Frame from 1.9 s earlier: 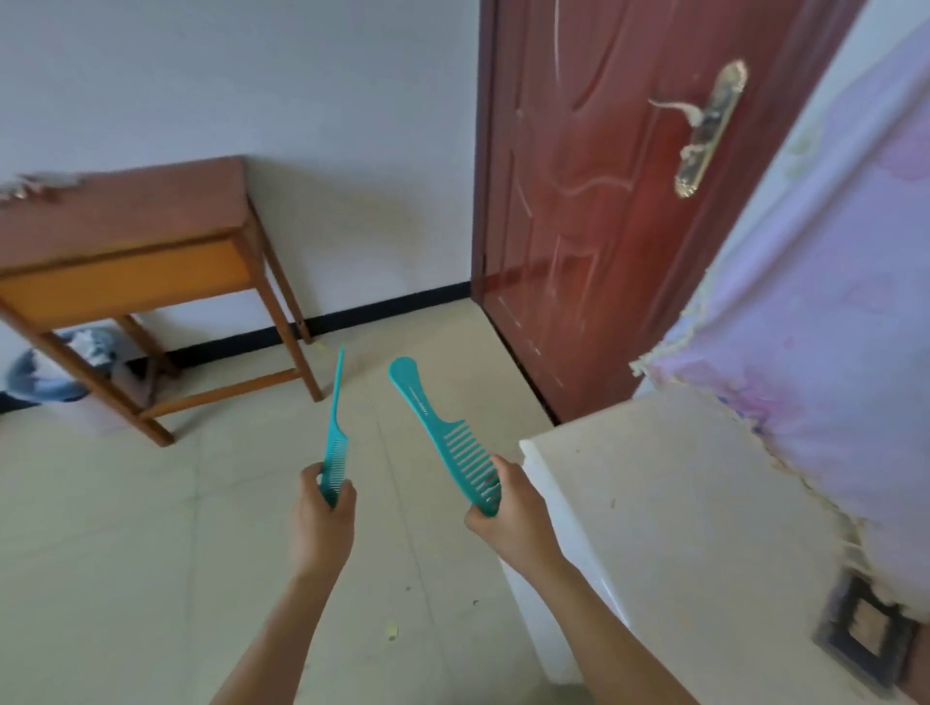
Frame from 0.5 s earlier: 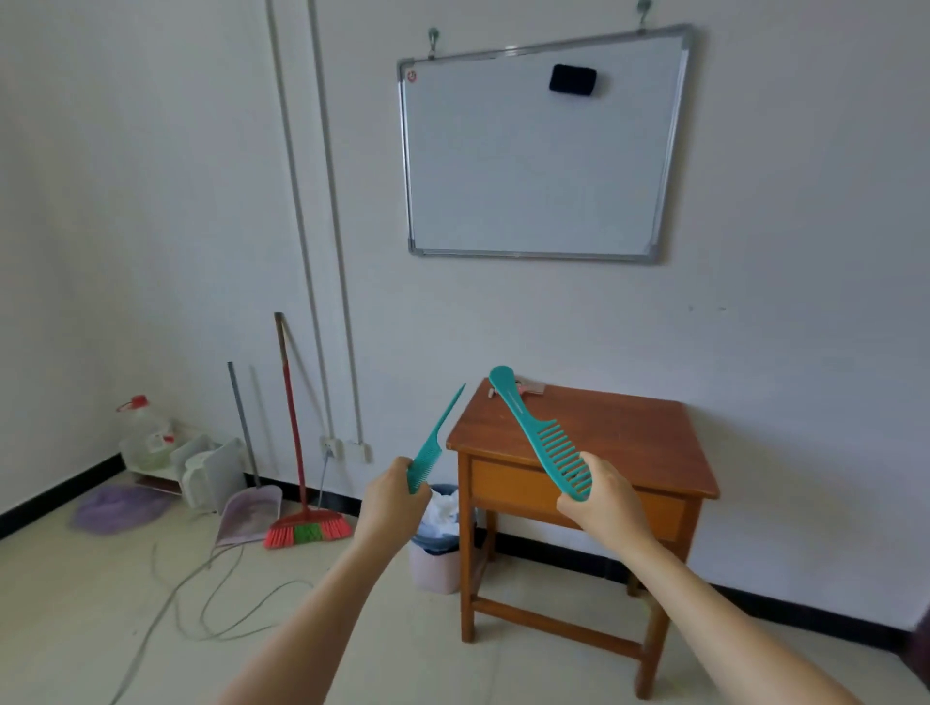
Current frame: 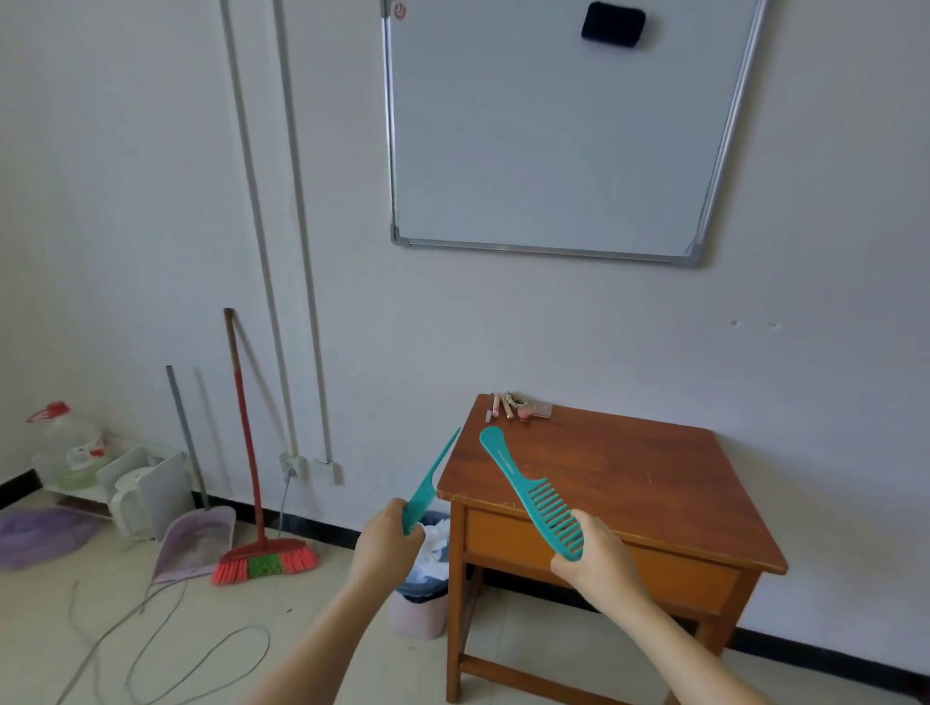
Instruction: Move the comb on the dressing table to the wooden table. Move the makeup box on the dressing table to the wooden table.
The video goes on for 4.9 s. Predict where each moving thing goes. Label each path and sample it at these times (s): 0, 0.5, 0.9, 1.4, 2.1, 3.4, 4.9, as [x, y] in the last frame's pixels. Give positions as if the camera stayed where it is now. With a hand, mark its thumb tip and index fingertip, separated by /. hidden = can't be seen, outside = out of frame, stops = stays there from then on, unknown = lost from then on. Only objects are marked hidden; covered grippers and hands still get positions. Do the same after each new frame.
teal rat-tail comb: [424, 491] [479, 446] [532, 428] [550, 422] [544, 427] [544, 427] hidden
teal wide-tooth comb: [533, 496] [538, 434] [590, 404] [595, 398] [559, 398] [540, 401] hidden
left hand: [417, 518]/[410, 506] [465, 457]/[463, 452] [525, 433]/[521, 430] [554, 425]/[541, 424] [531, 439]/[526, 428] [600, 574]/[637, 568] unknown
right hand: [547, 554]/[558, 512] [552, 490]/[566, 474] [597, 454]/[606, 445] [595, 444]/[603, 436] [552, 434]/[571, 428] [571, 692]/[623, 699] unknown

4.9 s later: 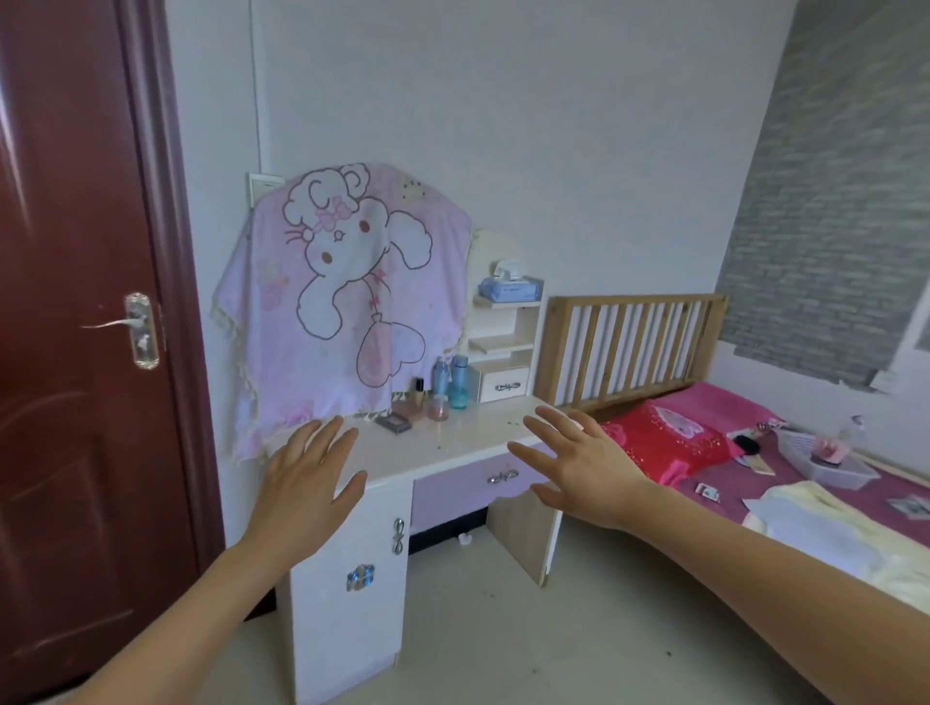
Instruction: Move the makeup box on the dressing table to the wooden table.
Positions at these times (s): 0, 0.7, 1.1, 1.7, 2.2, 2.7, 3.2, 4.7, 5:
dark makeup case with clear lid: [392, 423] [392, 423] [392, 423] [392, 423] [392, 423] [392, 423] [392, 419] [378, 437] [383, 459]
pink rectangular makeup box: [408, 411] [408, 411] [408, 411] [408, 411] [408, 411] [408, 411] [402, 412] [404, 416] [393, 431]
left hand: [364, 470]/[350, 428] [431, 377]/[419, 359] [418, 398]/[405, 385] [393, 410]/[381, 406] [392, 426]/[380, 427] [389, 426]/[378, 433] [388, 421]/[386, 427] [393, 441]/[358, 435] [398, 463]/[362, 461]
right hand: [540, 502]/[521, 448] [530, 403]/[520, 373] [505, 419]/[496, 395] [439, 411]/[437, 396] [415, 408]/[412, 404] [402, 415]/[410, 411] [404, 422]/[406, 408] [411, 423]/[408, 409] [408, 437]/[394, 423]

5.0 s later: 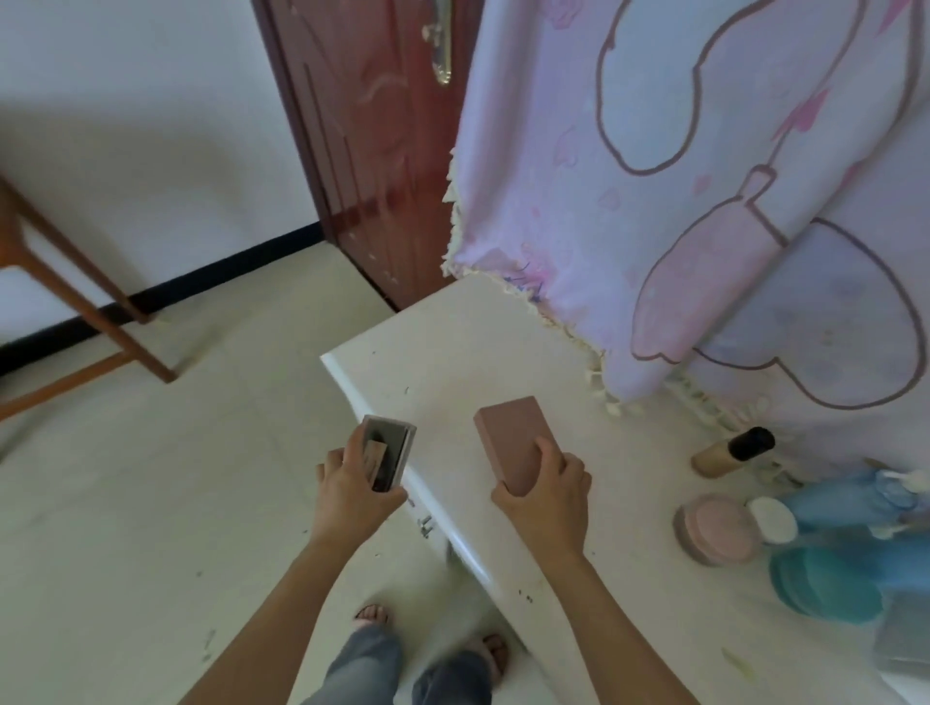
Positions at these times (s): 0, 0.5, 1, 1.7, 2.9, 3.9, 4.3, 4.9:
dark makeup case with clear lid: [384, 454] [63, 550] outside outside outside outside outside outside
pink rectangular makeup box: [519, 443] [241, 473] outside outside outside outside outside outside
left hand: [395, 486]/[363, 418] [79, 592]/[30, 529] outside outside outside outside outside outside
right hand: [497, 484]/[541, 436] [219, 541]/[258, 458] outside outside outside outside outside outside

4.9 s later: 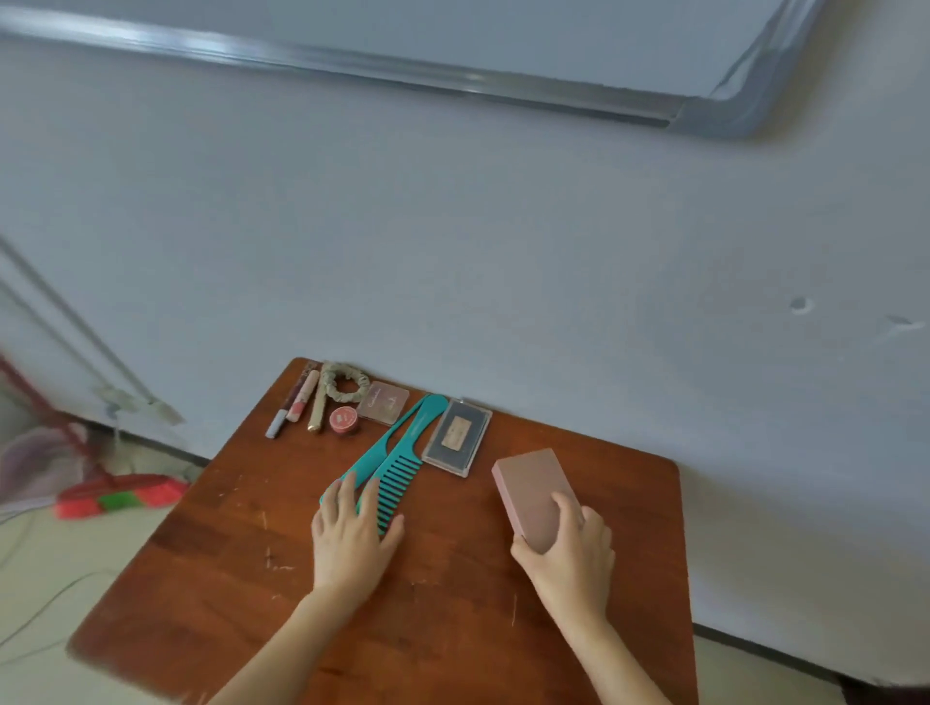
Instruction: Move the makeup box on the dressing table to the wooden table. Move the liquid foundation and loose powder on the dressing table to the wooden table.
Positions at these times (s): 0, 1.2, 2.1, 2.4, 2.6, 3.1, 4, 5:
pink rectangular makeup box: [536, 497] [500, 452] stops
left hand: [403, 509]/[375, 470] [364, 497]/[343, 478] outside outside unknown
right hand: [515, 528]/[558, 486] [475, 542]/[501, 494] outside unknown

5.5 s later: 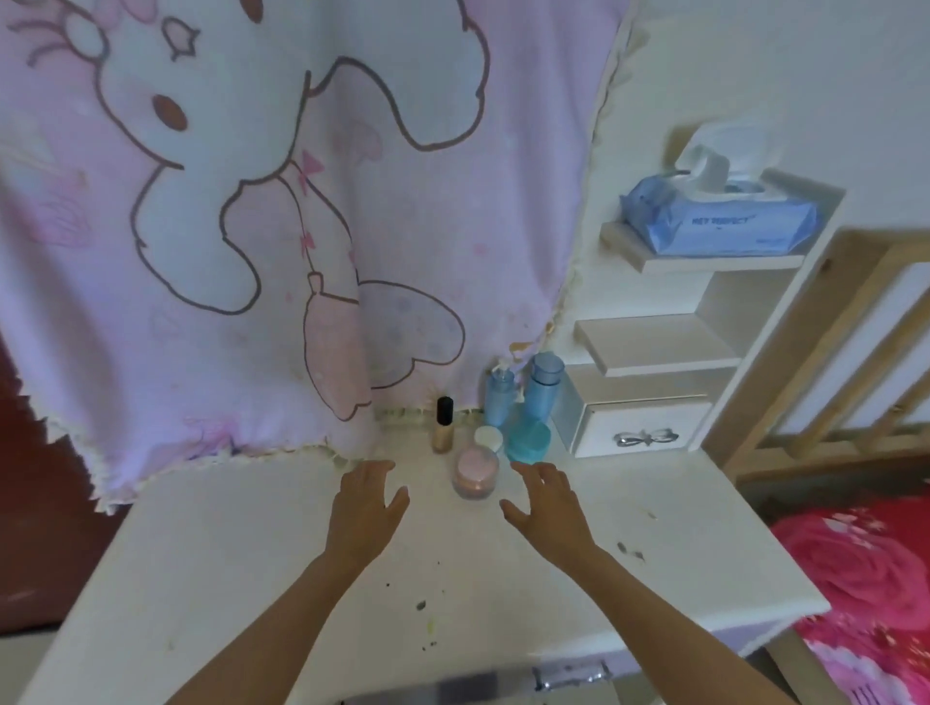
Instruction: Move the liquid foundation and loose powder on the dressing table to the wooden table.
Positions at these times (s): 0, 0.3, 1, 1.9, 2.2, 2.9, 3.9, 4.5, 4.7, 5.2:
foundation bottle with black cap: [443, 426] [443, 426] [444, 421] [304, 515] outside hidden hidden hidden hidden hidden
round pink loose powder jar: [475, 472] [475, 472] [473, 475] [388, 477] [249, 603] hidden hidden hidden hidden hidden
left hand: [401, 485]/[391, 461] [421, 501]/[408, 479] [454, 428]/[448, 429] [325, 524]/[317, 507] outside unknown
right hand: [499, 496]/[513, 453] [473, 495]/[484, 457] [455, 501]/[473, 453] [383, 499]/[381, 470] [259, 646]/[229, 604] unknown

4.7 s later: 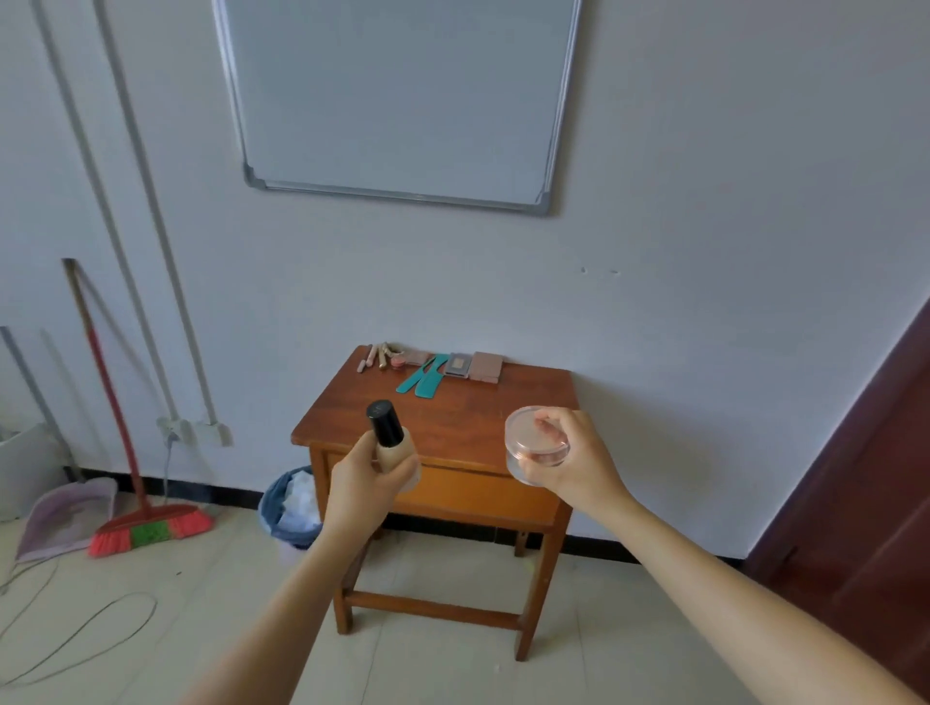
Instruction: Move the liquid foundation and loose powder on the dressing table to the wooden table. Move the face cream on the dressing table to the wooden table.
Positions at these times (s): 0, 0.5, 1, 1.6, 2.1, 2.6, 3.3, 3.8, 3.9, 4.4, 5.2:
foundation bottle with black cap: [392, 443] [489, 400] [500, 371] [510, 353] [509, 346] [508, 350] [508, 350] hidden hidden hidden hidden
round pink loose powder jar: [536, 443] [575, 426] [552, 392] [537, 364] [530, 367] [530, 362] [530, 362] hidden hidden hidden hidden
left hand: [416, 457]/[405, 446] [498, 415]/[492, 406] [507, 385]/[501, 377] [515, 374]/[507, 363] [515, 357]/[503, 365] [500, 378]/[491, 365] [593, 394]/[606, 396] [587, 493]/[655, 523] [582, 535]/[666, 577] unknown
right hand: [511, 463]/[530, 414] [559, 431]/[572, 407] [538, 394]/[555, 371] [526, 372]/[541, 352] [520, 376]/[529, 362] [540, 371]/[553, 353] [659, 456]/[696, 450] outside outside unknown

